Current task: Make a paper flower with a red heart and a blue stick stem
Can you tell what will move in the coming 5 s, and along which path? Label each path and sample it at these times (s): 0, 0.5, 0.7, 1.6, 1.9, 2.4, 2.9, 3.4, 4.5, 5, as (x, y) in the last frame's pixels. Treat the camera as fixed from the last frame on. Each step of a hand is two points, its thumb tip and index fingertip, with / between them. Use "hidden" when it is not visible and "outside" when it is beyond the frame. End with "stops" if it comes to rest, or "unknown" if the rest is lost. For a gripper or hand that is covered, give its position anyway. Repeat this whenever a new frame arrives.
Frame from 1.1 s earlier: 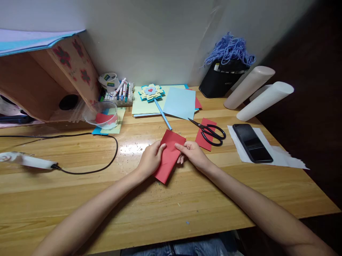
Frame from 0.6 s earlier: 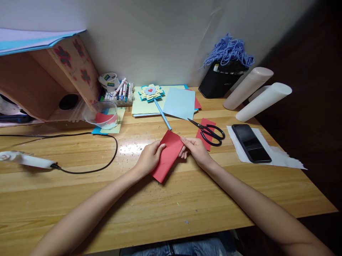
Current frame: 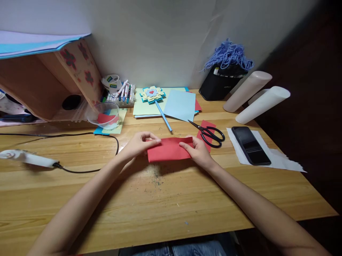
red square paper sheet: (170, 149) (178, 137) (171, 143) (179, 140) (174, 147) (176, 139) (175, 140) (177, 137) (158, 151) (154, 149)
left hand: (160, 140)/(158, 143) (174, 158)/(173, 151) (177, 153)/(173, 155) (164, 144)/(163, 153) (171, 154)/(169, 150) (171, 152)/(169, 149) (162, 146)/(161, 147) (153, 135)/(154, 134) (146, 157)/(152, 159) (141, 169)/(145, 164)
right hand: (180, 143)/(181, 143) (189, 137)/(190, 137) (183, 142)/(185, 142) (190, 137)/(192, 138) (187, 146)/(187, 144) (180, 147)/(180, 143) (179, 147)/(181, 149) (181, 145)/(185, 149) (179, 150)/(184, 153) (173, 169)/(169, 155)

